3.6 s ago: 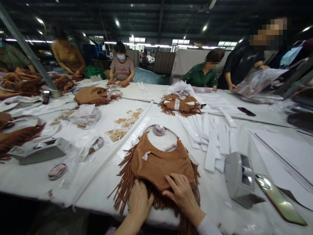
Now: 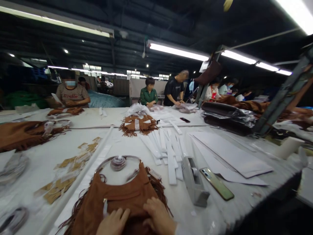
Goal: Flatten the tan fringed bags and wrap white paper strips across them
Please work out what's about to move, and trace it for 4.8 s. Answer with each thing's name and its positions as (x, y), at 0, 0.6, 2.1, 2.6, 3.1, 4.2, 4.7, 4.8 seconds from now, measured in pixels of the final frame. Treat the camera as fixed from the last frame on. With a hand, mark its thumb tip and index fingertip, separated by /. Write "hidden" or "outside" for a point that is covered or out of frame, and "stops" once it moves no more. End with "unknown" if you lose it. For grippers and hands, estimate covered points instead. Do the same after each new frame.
left hand: (116, 227)/(125, 214) (114, 231)/(123, 229) (120, 228)/(126, 225) (118, 222)/(119, 218) (107, 233)/(108, 216) (119, 217)/(110, 227) (118, 214)/(116, 221) (118, 213)/(116, 220)
right hand: (144, 224)/(146, 217) (158, 191)/(159, 201) (160, 173)/(157, 181) (126, 219)/(124, 214) (128, 219)/(125, 213) (128, 213)/(128, 217) outside/(119, 229) outside/(119, 230)

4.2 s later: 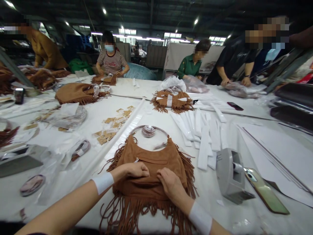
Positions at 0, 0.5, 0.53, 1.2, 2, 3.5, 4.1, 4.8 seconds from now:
left hand: (151, 176)/(143, 179) (149, 173)/(147, 177) (149, 172)/(147, 176) (150, 166)/(146, 172) (146, 188)/(146, 188) (152, 176)/(150, 175) (155, 177)/(150, 175) (146, 206)/(144, 189)
right hand: (159, 177)/(158, 179) (143, 200)/(149, 183) (142, 201)/(149, 184) (150, 192)/(154, 189) (161, 191)/(162, 183) (149, 200)/(154, 186) (149, 195)/(152, 188) (162, 207)/(160, 191)

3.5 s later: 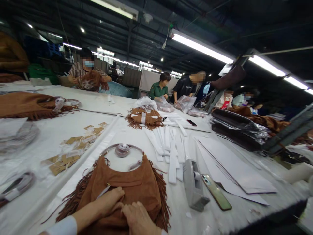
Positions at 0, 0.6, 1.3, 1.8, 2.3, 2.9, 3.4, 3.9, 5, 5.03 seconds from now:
tan fringed bag: (122, 193) (123, 192) (120, 198) (122, 199) (122, 190) (124, 189) (122, 189) (123, 187) (122, 190) (122, 191)
left hand: (123, 200)/(121, 199) (126, 199)/(120, 199) outside/(112, 220) outside/(116, 230) (104, 213)/(105, 215) (97, 216)/(97, 203) (80, 208)/(86, 204) (77, 210)/(84, 210) (124, 210)/(121, 213) (123, 211)/(121, 214)
right hand: (118, 233)/(124, 212) (118, 226)/(122, 215) outside/(131, 215) (137, 230)/(133, 225) (147, 204)/(148, 205) (143, 197)/(145, 197) (148, 197)/(143, 197) (147, 197)/(142, 196) (139, 212)/(137, 206) (139, 213)/(137, 206)

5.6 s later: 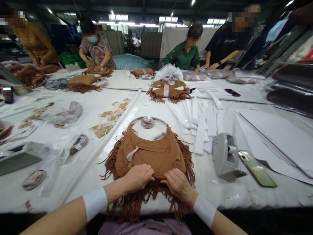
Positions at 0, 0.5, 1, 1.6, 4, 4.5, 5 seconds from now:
left hand: (153, 180)/(150, 177) (149, 178)/(150, 178) (150, 181)/(152, 181) (149, 181)/(157, 182) unknown
right hand: (163, 179)/(165, 180) (165, 184)/(167, 181) (168, 183)/(160, 179) (172, 177)/(174, 178) (164, 185)/(159, 178) (166, 187)/(159, 179) (166, 187)/(159, 181)

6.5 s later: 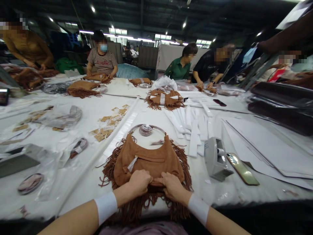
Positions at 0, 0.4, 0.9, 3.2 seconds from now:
left hand: (147, 182)/(148, 181) (149, 185)/(150, 187) (135, 184)/(137, 184) unknown
right hand: (165, 187)/(155, 180) (162, 186)/(153, 182) (168, 188)/(160, 184) (167, 174)/(169, 175)

